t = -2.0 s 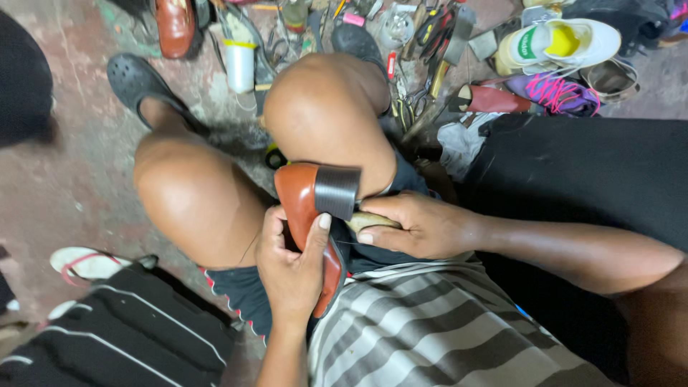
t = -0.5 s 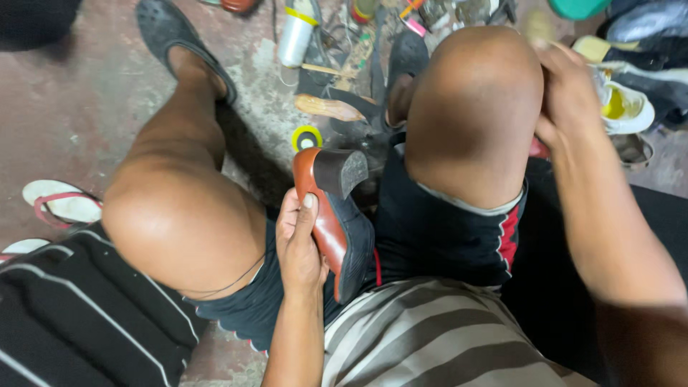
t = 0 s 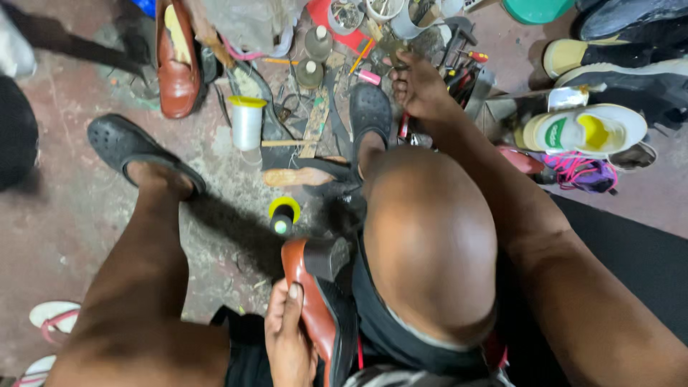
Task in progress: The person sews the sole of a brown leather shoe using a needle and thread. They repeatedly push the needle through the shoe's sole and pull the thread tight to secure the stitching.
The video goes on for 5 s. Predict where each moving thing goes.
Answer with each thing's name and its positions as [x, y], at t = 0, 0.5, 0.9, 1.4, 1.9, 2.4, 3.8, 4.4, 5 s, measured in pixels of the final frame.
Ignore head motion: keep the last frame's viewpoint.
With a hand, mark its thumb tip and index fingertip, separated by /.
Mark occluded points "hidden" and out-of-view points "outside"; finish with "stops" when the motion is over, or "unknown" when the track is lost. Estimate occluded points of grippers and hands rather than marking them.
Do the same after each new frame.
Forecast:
brown leather block-heel shoe: [319, 301] [315, 299] [306, 304] [298, 320] [335, 313] [322, 325] [302, 384] outside [313, 384]
stitching needle with slim yellowish handle: hidden hidden hidden hidden hidden hidden outside outside [361, 382]
left hand: [295, 286]/[305, 281] [295, 292]/[305, 280] [284, 291]/[299, 276] [279, 304]/[285, 276] [288, 300]/[301, 273] [273, 320]/[292, 284] outside outside outside
right hand: [399, 50]/[386, 63] [420, 18]/[407, 37] [429, 158]/[425, 162] [400, 184]/[411, 177] [395, 173]/[400, 172] [441, 145]/[433, 146] outside outside [382, 382]/[364, 372]

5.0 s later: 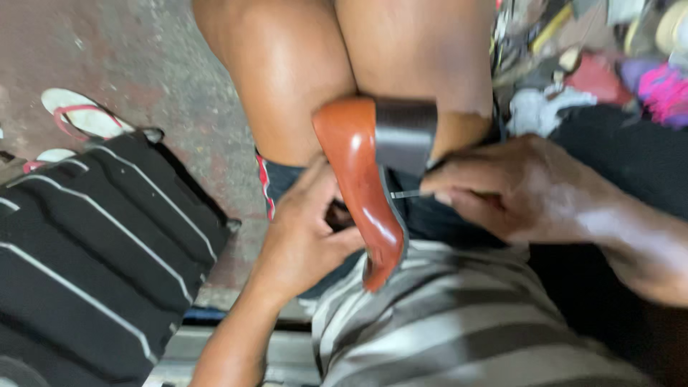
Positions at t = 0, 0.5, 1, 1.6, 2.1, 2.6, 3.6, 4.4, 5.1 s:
brown leather block-heel shoe: [368, 181] [373, 176] [372, 174] [399, 170] [401, 174] [379, 171] [372, 169] [373, 149] [373, 149]
stitching needle with slim yellowish handle: [421, 193] [413, 186] [400, 186] [451, 172] [459, 171] [446, 177] [416, 180] [451, 168] [482, 167]
thin black sewing thread: hidden hidden hidden [313, 204] [327, 194] [341, 184] hidden [425, 178] [405, 173]
left hand: [375, 227]/[362, 174] [375, 209]/[354, 175] [375, 204]/[355, 176] [221, 206]/[220, 216] [376, 204]/[362, 188] [322, 186]/[339, 185] [364, 196]/[361, 188] [369, 202]/[362, 172] [407, 212]/[372, 179]
right hand: [448, 196]/[430, 182] [437, 195]/[414, 181] [411, 190]/[407, 179] [438, 181]/[438, 172] [446, 182]/[440, 167] [446, 184]/[433, 170] [424, 187]/[428, 173] [413, 190]/[476, 161] [450, 190]/[515, 168]

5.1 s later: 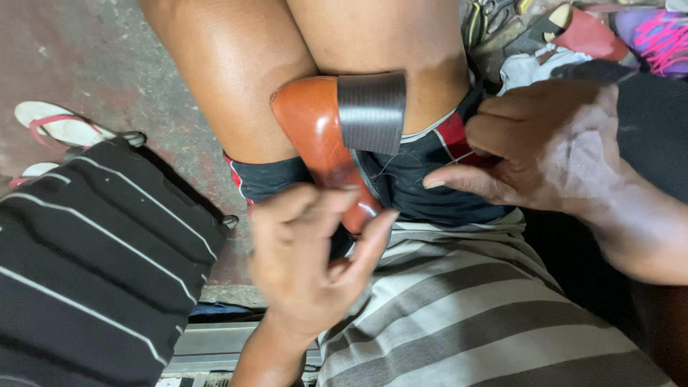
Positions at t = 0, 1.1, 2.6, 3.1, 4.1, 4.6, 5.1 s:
brown leather block-heel shoe: [335, 148] [335, 148] [335, 148] [335, 148] [353, 160] [349, 163] [355, 150]
stitching needle with slim yellowish handle: [467, 157] [412, 203] hidden [431, 195] [445, 184] [444, 181] [434, 176]
thin black sewing thread: [387, 170] [360, 192] [433, 121] [408, 218] [439, 173] [433, 173] [298, 192]
left hand: [388, 214]/[344, 187] [333, 219]/[303, 196] [414, 215]/[371, 119] [397, 217]/[375, 140] [342, 193]/[324, 179] [339, 191]/[337, 181] [265, 196]/[256, 232]
right hand: [435, 184]/[501, 155] [400, 189]/[392, 178] [519, 121]/[510, 116] [428, 208]/[424, 161] [392, 224]/[447, 106] [396, 209]/[449, 105] [387, 201]/[438, 94]

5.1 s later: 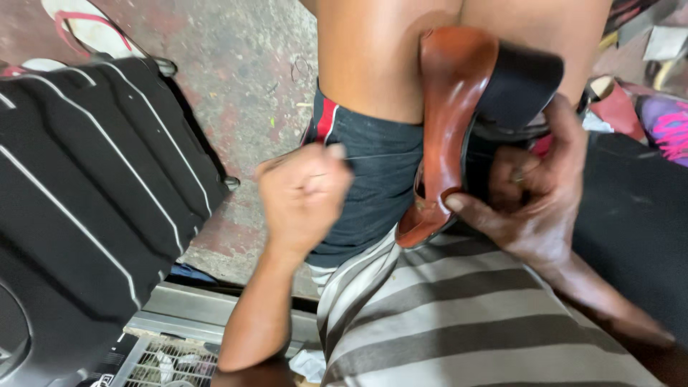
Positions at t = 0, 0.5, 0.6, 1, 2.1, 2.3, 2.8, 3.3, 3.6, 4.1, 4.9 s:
brown leather block-heel shoe: [460, 129] [456, 133] [452, 134] [441, 137] [441, 131] [441, 132] [444, 133] [439, 140] [443, 131] [436, 132] [425, 159]
stitching needle with slim yellowish handle: [518, 177] [513, 183] [516, 191] [572, 214] [613, 162] [602, 135] [582, 145] [579, 133] [599, 133] [649, 122] [463, 178]
thin black sewing thread: [376, 159] [461, 165] [478, 167] [474, 169] [499, 168] [490, 164] [522, 146] [516, 137] [541, 118] [559, 75] [559, 75]
left hand: [343, 153]/[321, 188] [392, 163]/[386, 126] [415, 177]/[403, 126] [407, 169]/[399, 173] [412, 170]/[402, 160] [409, 168]/[383, 172] [408, 166]/[367, 177] [400, 176]/[361, 183] [280, 117]/[264, 103] [424, 170]/[413, 164] [401, 183]/[396, 166]
right hand: [454, 193]/[555, 98] [460, 212]/[542, 91] [475, 226]/[535, 115] [533, 189]/[528, 176] [657, 151]/[624, 172] [606, 149]/[580, 171] [564, 154]/[556, 177] [557, 133]/[556, 162] [590, 130]/[567, 156] [653, 123]/[619, 101] [477, 189]/[472, 166]

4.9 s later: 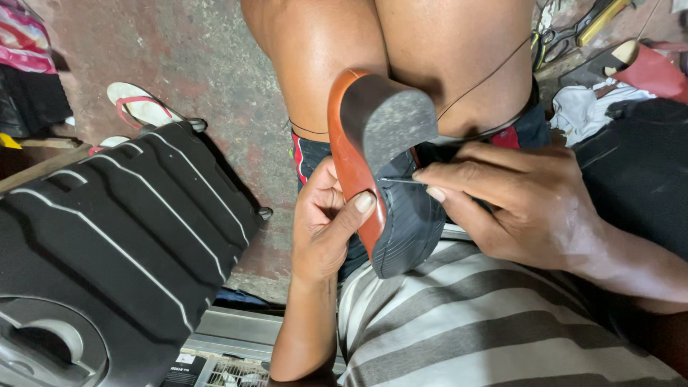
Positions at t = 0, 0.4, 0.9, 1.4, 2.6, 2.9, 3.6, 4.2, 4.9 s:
brown leather block-heel shoe: [383, 172] [386, 162] [393, 154] [400, 160] [406, 160] [404, 158] [417, 150] [406, 153] [396, 153]
stitching needle with slim yellowish handle: [421, 184] [429, 176] [449, 167] [446, 169] [458, 168] [452, 166] [466, 153] [459, 159] [454, 161]
thin black sewing thread: [482, 81] [482, 81] [482, 81] [482, 81] [319, 128] [315, 129] [280, 177] [376, 176] [510, 54]
left hand: [369, 196]/[363, 181] [388, 195]/[374, 182] [377, 215]/[385, 161] [405, 193]/[374, 157] [399, 182]/[376, 162] [403, 180]/[379, 157] [387, 187]/[371, 158] [338, 168]/[353, 162] [384, 178]/[384, 161]
right hand: [438, 192]/[426, 172] [455, 185]/[438, 169] [465, 176]/[449, 159] [475, 173]/[460, 163] [459, 183]/[462, 169] [452, 184]/[464, 167] [473, 165]/[463, 156] [467, 164]/[460, 151] [459, 167]/[457, 158]

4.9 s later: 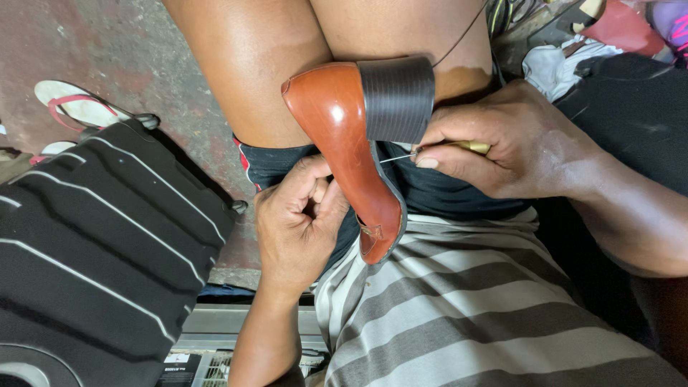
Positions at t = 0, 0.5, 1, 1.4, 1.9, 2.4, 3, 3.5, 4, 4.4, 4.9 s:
brown leather block-heel shoe: [357, 151] [358, 148] [364, 151] [350, 148] [355, 147] [345, 147] [341, 138] [347, 129] [349, 140] stops
stitching needle with slim yellowish handle: [419, 154] [418, 153] [424, 160] [416, 163] [432, 167] [480, 168] [507, 173] [491, 174] [457, 175] [437, 181] [493, 190]
thin black sewing thread: [460, 38] [458, 39] [459, 47] [446, 50] [454, 44] [394, 165] [452, 54] [399, 178] [375, 174] [358, 177] [414, 211]
left hand: [346, 178]/[344, 161] [352, 178]/[345, 166] [347, 193]/[351, 183] [384, 169]/[358, 162] [380, 175]/[360, 181] [379, 176]/[332, 158] [406, 209]/[380, 189] [395, 186]/[392, 175] [356, 182]/[353, 169] [306, 200]/[287, 171] [356, 199]/[359, 160]
right hand: [425, 161]/[424, 150] [425, 159]/[425, 149] [434, 168]/[439, 155] [433, 173]/[424, 158] [449, 177]/[439, 171] [505, 167]/[492, 176] [535, 184]/[508, 177] [512, 182]/[482, 181] [488, 182]/[451, 167] [423, 163]/[407, 139] [484, 208]/[468, 203]

